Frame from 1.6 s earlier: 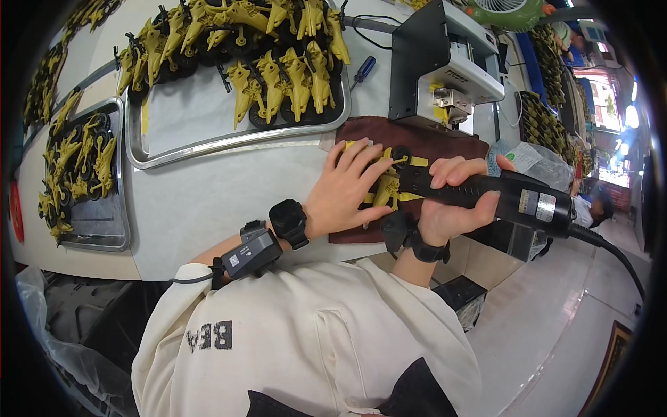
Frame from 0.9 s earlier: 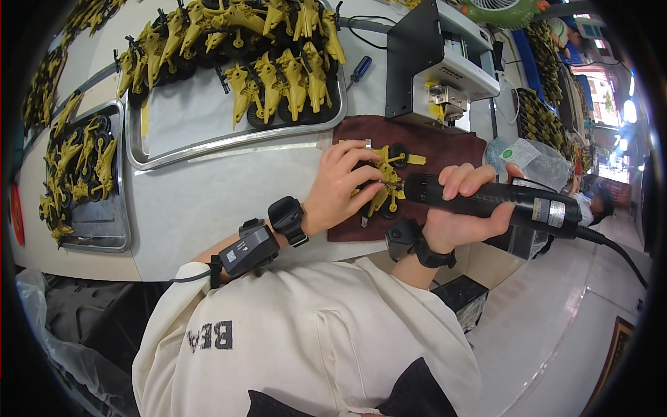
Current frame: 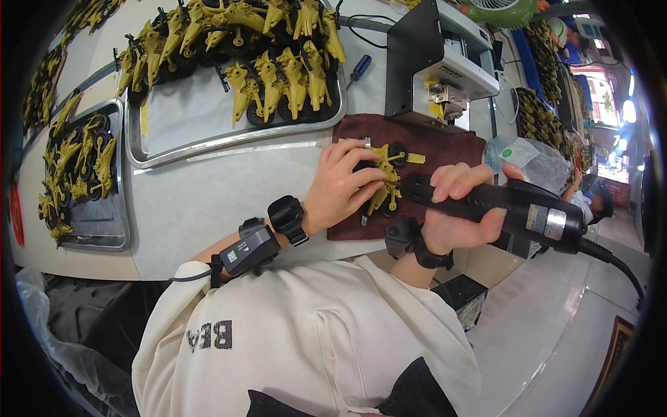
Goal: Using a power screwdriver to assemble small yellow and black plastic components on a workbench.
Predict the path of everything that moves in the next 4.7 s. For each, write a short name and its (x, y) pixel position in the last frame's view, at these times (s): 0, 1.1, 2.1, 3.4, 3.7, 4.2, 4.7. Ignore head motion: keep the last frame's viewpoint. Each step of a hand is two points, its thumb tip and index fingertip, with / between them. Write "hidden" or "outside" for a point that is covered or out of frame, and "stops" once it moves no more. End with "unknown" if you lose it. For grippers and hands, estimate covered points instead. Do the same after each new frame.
black power screwdriver: (502, 208) (480, 165) (513, 167) (537, 116) (503, 239) (485, 229) (552, 186)
left hand: (375, 186)/(383, 177) (381, 207)/(385, 157) stops
right hand: (509, 223)/(513, 156) (434, 154)/(454, 127) (503, 157)/(510, 125) (518, 93)/(519, 86) (486, 238)/(519, 179) (450, 212)/(475, 189) (552, 162)/(566, 146)

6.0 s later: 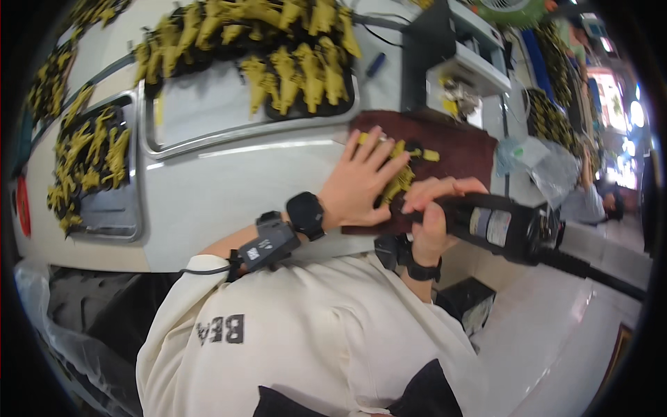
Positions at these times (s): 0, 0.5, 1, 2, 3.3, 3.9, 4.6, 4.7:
black power screwdriver: (482, 222) (491, 374) outside (498, 202) (513, 203) (520, 193) (498, 185) (502, 185)
yellow and black toy motorcycle: (397, 179) (394, 185) (98, 208) stops
left hand: (393, 202)/(406, 154) (386, 215)/(402, 158) (129, 173)/(80, 165) (370, 152)/(391, 135) (392, 203)/(413, 155) (393, 202)/(413, 154) (394, 200)/(411, 149) (395, 199)/(412, 149)

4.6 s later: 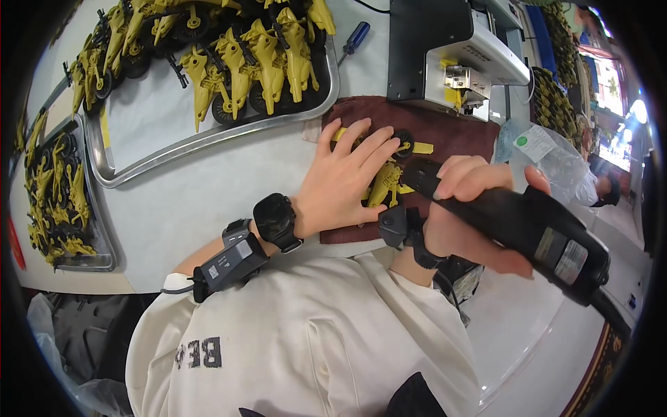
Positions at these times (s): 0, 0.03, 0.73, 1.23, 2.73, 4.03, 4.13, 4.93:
black power screwdriver: (508, 219) (511, 219) (500, 204) (568, 150) (500, 278) (487, 278) (481, 274) (519, 240)
right hand: (512, 309)/(548, 174) (515, 301)/(543, 168) (499, 278)/(508, 156) (604, 224)/(582, 109) (502, 336)/(544, 233) (486, 340)/(530, 232) (476, 337)/(517, 228) (531, 300)/(546, 188)

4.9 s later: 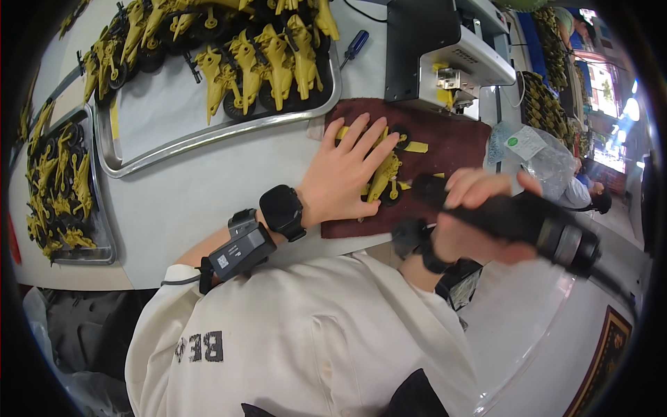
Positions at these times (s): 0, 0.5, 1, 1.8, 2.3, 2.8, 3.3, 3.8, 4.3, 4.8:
black power screwdriver: (511, 219) (469, 256) (526, 258) (562, 199) (536, 214) (513, 220) (501, 205) (570, 161) (517, 215) (520, 197)
yellow and black toy motorcycle: (384, 171) (382, 171) (312, 185) hidden hidden hidden hidden hidden hidden hidden
yellow and black toy motorcycle: hidden hidden outside (251, 33) (386, 170) (382, 179) (379, 177) stops
left hand: (373, 197)/(396, 137) (371, 198)/(397, 137) (281, 208)/(255, 130) (226, 70)/(248, 27) (381, 194)/(391, 156) (375, 205)/(395, 152) (372, 204)/(396, 143) (373, 202)/(395, 141) (374, 199)/(394, 139) (372, 197)/(391, 137)
right hand: (528, 276)/(532, 169) (429, 293)/(476, 208) (551, 308)/(565, 234) (587, 223)/(582, 159) (555, 259)/(556, 157) (525, 269)/(530, 170) (504, 236)/(496, 156) (601, 188)/(591, 123) (517, 264)/(532, 156) (533, 246)/(528, 154)

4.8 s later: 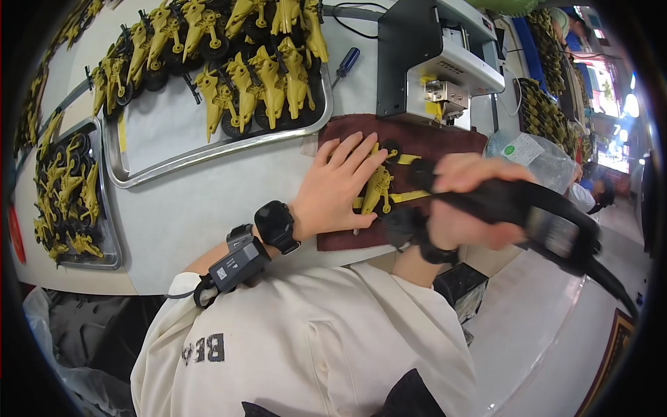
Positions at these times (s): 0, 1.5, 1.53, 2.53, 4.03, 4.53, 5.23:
black power screwdriver: (508, 205) (549, 178) (556, 171) (482, 243) (484, 266) (488, 204) (532, 219)
left hand: (368, 211)/(385, 152) (373, 212)/(387, 153) (373, 213)/(387, 154) (371, 212)/(389, 152) (367, 210)/(387, 152) (76, 196)/(41, 202) (297, 46)/(326, 34)
right hand: (522, 254)/(515, 163) (572, 190)/(565, 136) (586, 189)/(580, 137) (469, 258)/(481, 203) (495, 290)/(499, 226) (476, 185)/(505, 169) (529, 192)/(553, 180)

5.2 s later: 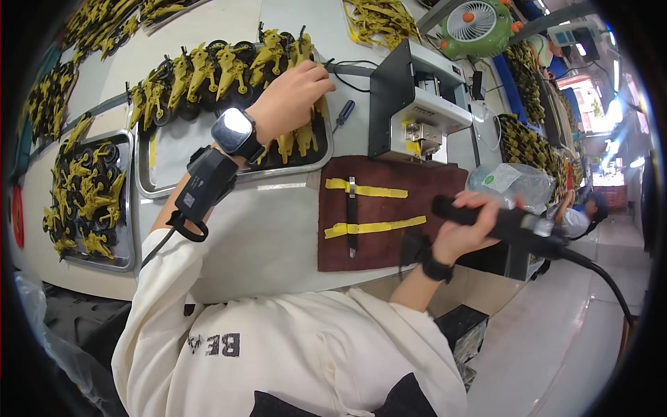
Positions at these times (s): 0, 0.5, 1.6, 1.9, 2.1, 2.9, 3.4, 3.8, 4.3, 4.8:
black power screwdriver: (502, 224) (505, 157) (462, 195) (479, 187) (516, 164) (452, 182) (447, 177) (511, 178) (485, 208) (468, 158)
yellow and black toy motorcycle: (318, 96) (363, 132) (368, 202) stops
left hand: (307, 97)/(330, 89) (337, 134)/(366, 131) (355, 236)/(368, 208) (355, 236)/(367, 206) (356, 237)/(368, 206) (352, 241)/(370, 205) (352, 241)/(371, 204) (357, 238)/(373, 205) stops
right hand: (493, 200)/(519, 189) (481, 136)/(503, 125) (434, 180)/(453, 165) (450, 169)/(479, 148) (501, 132)/(533, 129) (412, 166)/(445, 146) (405, 166)/(431, 146) (498, 149)/(526, 140) (454, 187)/(494, 161) (432, 144)/(456, 131)

